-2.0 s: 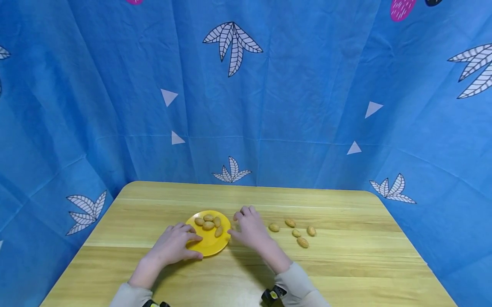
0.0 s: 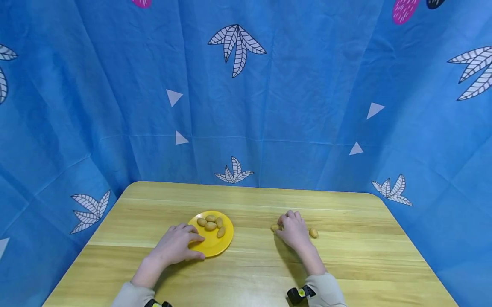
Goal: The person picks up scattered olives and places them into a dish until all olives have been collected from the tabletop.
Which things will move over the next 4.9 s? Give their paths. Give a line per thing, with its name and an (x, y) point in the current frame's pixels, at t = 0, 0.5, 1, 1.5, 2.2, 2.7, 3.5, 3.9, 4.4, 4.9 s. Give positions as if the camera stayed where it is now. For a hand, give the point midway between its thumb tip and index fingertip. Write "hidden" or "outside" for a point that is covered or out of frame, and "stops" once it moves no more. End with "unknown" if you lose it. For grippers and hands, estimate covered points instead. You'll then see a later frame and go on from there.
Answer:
yellow-brown olive: (274, 228) (272, 220) (258, 219) (245, 218) (229, 221) (219, 226) (214, 229) stops
right hand: (278, 227) (273, 221) (261, 219) (248, 219) (231, 221) (222, 226) (218, 229) (218, 229) (220, 229) (232, 224)

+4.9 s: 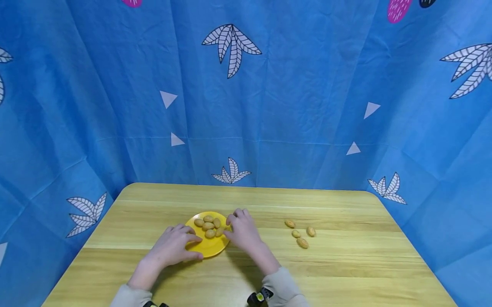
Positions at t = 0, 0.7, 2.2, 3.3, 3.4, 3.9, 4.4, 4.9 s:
yellow-brown olive: (302, 243) (302, 243) (301, 242) (286, 239) (284, 238) (276, 235) (255, 238) (241, 238)
left hand: (205, 247) (199, 239) unknown
right hand: (227, 228) (256, 223) (302, 239) (291, 239) (289, 238) (275, 236) (259, 238) (245, 238)

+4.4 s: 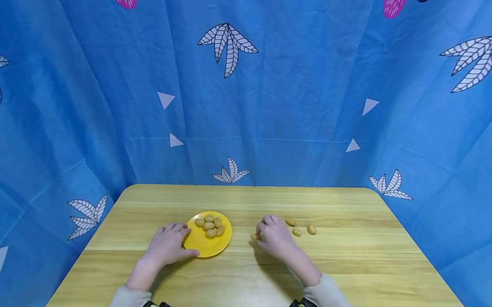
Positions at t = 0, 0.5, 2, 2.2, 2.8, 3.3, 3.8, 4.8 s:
yellow-brown olive: (255, 237) (241, 238) (200, 230) stops
right hand: (259, 237) (245, 238) (205, 229) (204, 229) (202, 227) (202, 228) (210, 225) (251, 220)

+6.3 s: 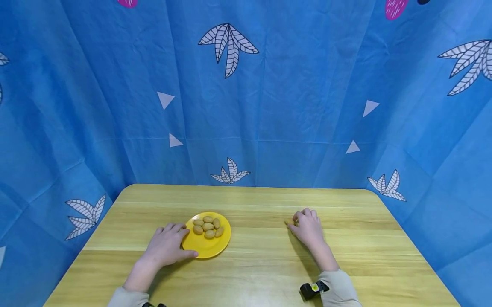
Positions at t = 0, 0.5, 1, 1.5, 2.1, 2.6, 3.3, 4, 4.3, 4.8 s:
yellow-brown olive: (289, 223) (286, 221) (279, 218) (260, 221) (238, 227) (218, 232) (199, 236) (194, 238) stops
right hand: (292, 222) (288, 222) (279, 219) (262, 222) (241, 228) (221, 233) (203, 237) (198, 237) (198, 233) (197, 231)

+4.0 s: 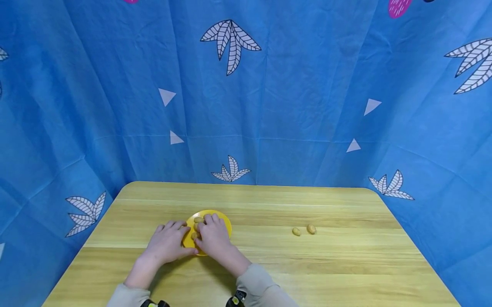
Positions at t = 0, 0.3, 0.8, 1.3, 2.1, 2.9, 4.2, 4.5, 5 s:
right hand: (199, 234) (199, 231) (197, 228) (205, 230) (226, 229) (263, 225) (299, 230) (298, 232) (289, 232)

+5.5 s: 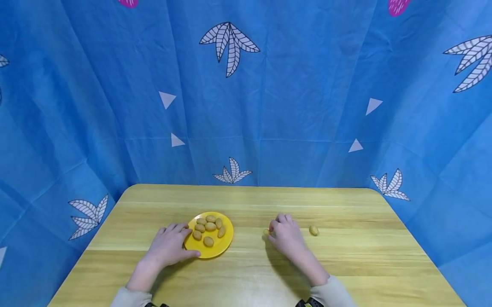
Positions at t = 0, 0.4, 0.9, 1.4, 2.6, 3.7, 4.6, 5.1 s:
small yellowish olive: (268, 232) (251, 230) (232, 229) (217, 231) (206, 234) stops
right hand: (271, 233) (253, 232) (236, 230) (222, 232) (211, 233) (213, 241) (210, 240) (224, 238)

